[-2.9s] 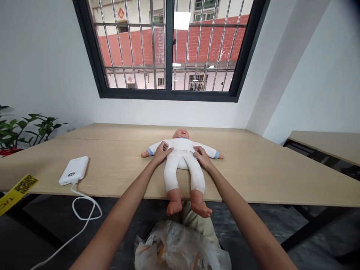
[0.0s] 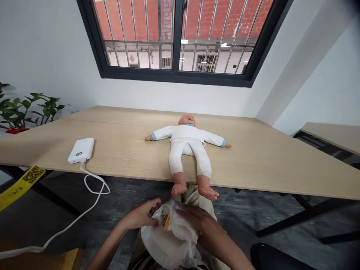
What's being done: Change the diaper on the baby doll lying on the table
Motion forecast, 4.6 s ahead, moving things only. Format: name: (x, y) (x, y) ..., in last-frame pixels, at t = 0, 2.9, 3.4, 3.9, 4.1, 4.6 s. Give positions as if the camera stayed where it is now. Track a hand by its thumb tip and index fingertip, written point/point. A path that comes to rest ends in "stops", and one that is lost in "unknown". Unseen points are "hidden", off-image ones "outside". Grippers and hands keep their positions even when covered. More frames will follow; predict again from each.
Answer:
white diaper with orange trim: (170, 235) (162, 198) (175, 197) (218, 203) (227, 198) (215, 194)
right hand: (195, 236)/(176, 213) (212, 210)/(196, 222) (207, 208)/(194, 183) (225, 188)/(224, 181) (239, 177)/(234, 174) (219, 175)/(209, 177)

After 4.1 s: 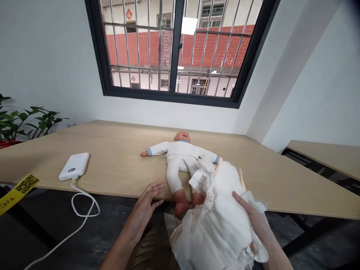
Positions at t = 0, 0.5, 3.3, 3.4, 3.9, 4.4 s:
white diaper with orange trim: (219, 218) (209, 213) hidden (180, 172) stops
left hand: (160, 188)/(163, 183) (168, 193)/(177, 190) (173, 168)/(185, 180) (173, 168)/(184, 181) (172, 170)/(187, 175) (172, 168)/(189, 171)
right hand: (229, 194)/(226, 191) (211, 193)/(202, 195) unknown

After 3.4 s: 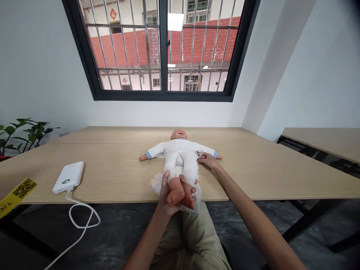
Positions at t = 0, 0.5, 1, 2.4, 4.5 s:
white diaper with orange trim: (179, 172) (180, 172) (179, 173) (179, 173) (180, 160)
left hand: (170, 169)/(182, 181) (170, 172)/(185, 175) (169, 170)/(187, 171) (164, 171)/(162, 167) (173, 150)/(171, 153)
right hand: (195, 159)/(198, 156) (204, 159)/(206, 156) (201, 168)/(201, 167) (196, 196)/(191, 179) unknown

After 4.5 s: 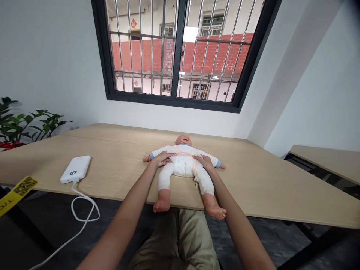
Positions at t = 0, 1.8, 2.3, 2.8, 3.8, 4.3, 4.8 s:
white diaper with orange trim: (183, 165) (190, 168) (179, 161) stops
left hand: (178, 154)/(176, 157) (198, 159)/(197, 157) unknown

